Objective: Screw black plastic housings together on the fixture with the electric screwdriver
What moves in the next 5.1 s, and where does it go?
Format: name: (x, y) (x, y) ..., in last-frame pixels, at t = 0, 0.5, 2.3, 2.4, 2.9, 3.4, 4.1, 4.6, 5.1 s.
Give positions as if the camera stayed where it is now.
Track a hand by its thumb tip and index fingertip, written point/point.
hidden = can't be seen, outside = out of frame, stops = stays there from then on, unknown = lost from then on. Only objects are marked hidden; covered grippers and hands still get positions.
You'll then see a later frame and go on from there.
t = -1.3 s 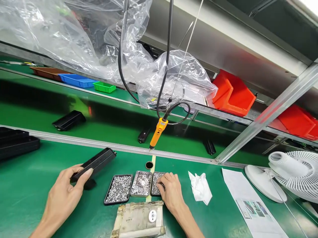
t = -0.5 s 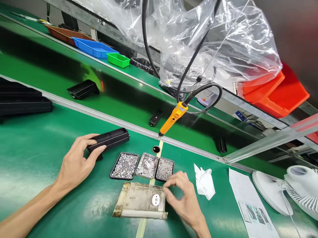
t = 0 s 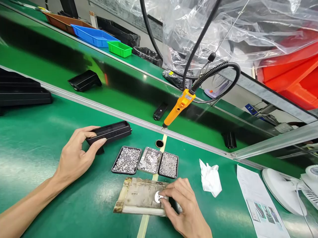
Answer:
black plastic housing: (109, 134) (109, 133) (175, 226) (184, 212) (166, 193) (159, 198) stops
left hand: (104, 139)/(97, 137) (104, 139)/(98, 139) (161, 233)/(174, 190) (161, 219)/(168, 184) (148, 200)/(156, 177) (141, 207)/(150, 180) (142, 208)/(151, 181) (129, 157)/(131, 160) (136, 156)/(136, 159)

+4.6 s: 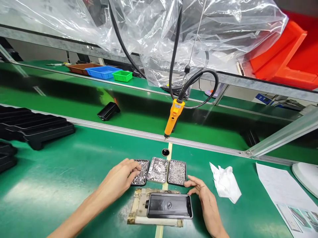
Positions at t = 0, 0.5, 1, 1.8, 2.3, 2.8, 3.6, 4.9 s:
orange electric screwdriver: (174, 117) (174, 117) (174, 117) (174, 117) (174, 117) (174, 117) (173, 117) (185, 155)
left hand: (138, 168)/(140, 171) (143, 167)/(144, 170) (161, 166)/(160, 173) (165, 196)/(162, 209) (154, 216)/(166, 204) (151, 185)/(159, 181) (143, 172)/(144, 175) (151, 183)/(155, 182)
right hand: (204, 185)/(190, 177) (201, 183)/(190, 177) (199, 183)/(190, 177) (195, 183)/(188, 179) (196, 183)/(188, 178) (196, 182)/(189, 178) (165, 122)/(170, 115) (163, 152)/(162, 155)

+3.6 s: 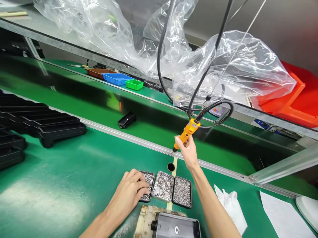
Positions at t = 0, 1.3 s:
orange electric screwdriver: (186, 134) (211, 179)
left hand: (148, 187)/(149, 191) (160, 202)/(164, 201)
right hand: (178, 138)/(182, 131) (187, 172)/(184, 175)

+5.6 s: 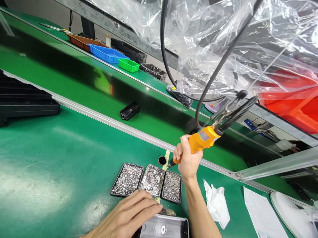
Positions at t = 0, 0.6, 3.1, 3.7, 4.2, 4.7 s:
black plastic housing: (163, 229) (161, 234) (152, 194) (153, 188) (151, 194) (149, 193)
orange electric screwdriver: (196, 143) (237, 205) (179, 126) stops
white wiping cloth: (217, 204) hidden (213, 198) (148, 198) (156, 190) (163, 194)
left hand: outside/(165, 210) outside/(163, 216) (155, 177)/(160, 182) (148, 177)/(158, 176) (148, 181)/(157, 180) (147, 176)/(156, 177)
right hand: (184, 136)/(185, 140) (206, 200)/(201, 208) (217, 197)/(212, 193) (159, 204)/(151, 205) (157, 201)/(148, 207) (172, 191)/(170, 187)

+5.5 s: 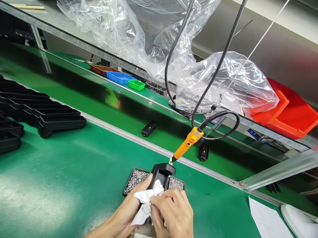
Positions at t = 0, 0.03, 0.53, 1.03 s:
white wiping cloth: (148, 202) (149, 202) (150, 201) (215, 206)
right hand: (160, 193)/(155, 194) (160, 193)/(154, 195) (159, 195)/(154, 198) (218, 199)/(219, 194)

